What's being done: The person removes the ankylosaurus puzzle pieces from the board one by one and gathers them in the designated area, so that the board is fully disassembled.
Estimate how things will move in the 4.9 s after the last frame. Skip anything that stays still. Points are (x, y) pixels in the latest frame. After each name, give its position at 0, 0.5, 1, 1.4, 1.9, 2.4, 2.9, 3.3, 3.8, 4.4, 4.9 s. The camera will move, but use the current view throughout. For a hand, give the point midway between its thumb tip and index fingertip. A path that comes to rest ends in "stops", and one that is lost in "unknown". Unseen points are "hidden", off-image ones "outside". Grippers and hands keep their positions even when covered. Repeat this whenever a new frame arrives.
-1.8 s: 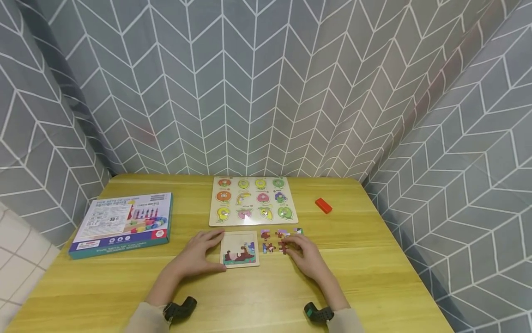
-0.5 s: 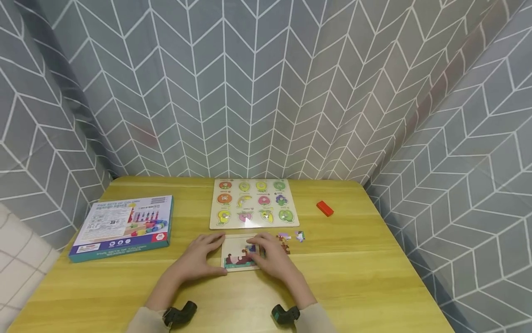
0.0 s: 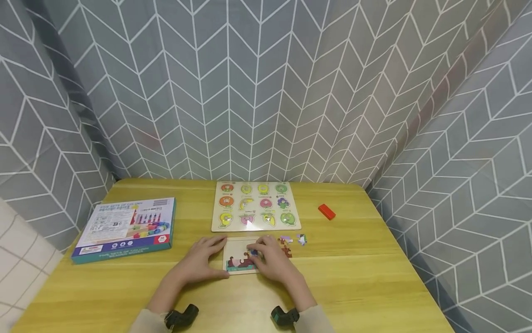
blue and purple jigsaw edge piece: (253, 253) (253, 251) (253, 252) (253, 254) (254, 252) (269, 243) (306, 245) (305, 250) stops
right hand: (245, 255) (245, 255) (245, 256) (247, 255) (249, 255) (267, 245) (304, 246) (303, 253) (303, 252) (303, 252) (296, 243)

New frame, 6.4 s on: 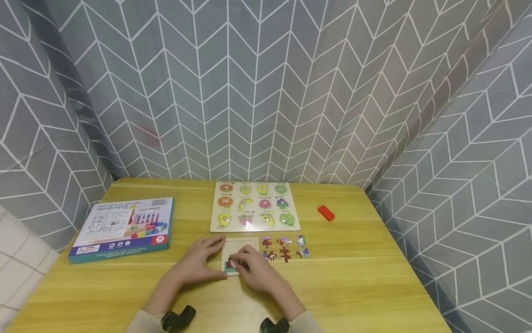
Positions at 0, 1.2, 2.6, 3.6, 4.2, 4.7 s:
teal corner jigsaw piece with brown patch: (229, 266) (232, 265) (266, 257) (270, 271) (270, 272) hidden
right hand: (228, 263) (225, 266) (261, 257) (267, 274) (267, 274) (253, 259)

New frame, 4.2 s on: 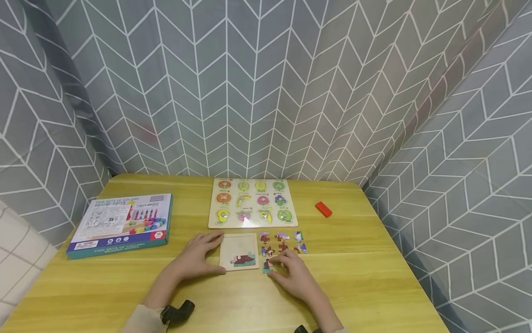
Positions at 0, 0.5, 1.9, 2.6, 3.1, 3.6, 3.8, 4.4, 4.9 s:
right hand: (265, 269) (252, 255) (237, 261) stops

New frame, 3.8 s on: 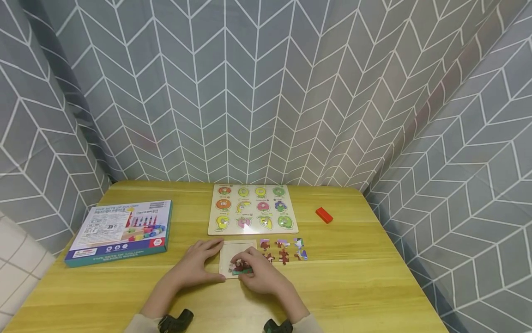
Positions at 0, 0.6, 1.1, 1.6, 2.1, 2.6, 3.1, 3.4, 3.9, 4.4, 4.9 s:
brown dinosaur-belly jigsaw piece: (238, 267) (238, 268) (237, 268) (268, 259) (285, 271) (286, 271) hidden hidden hidden hidden hidden
right hand: (233, 272) (232, 270) (233, 268) (264, 260) (285, 275) (284, 274) (265, 262) (247, 263) (243, 266) stops

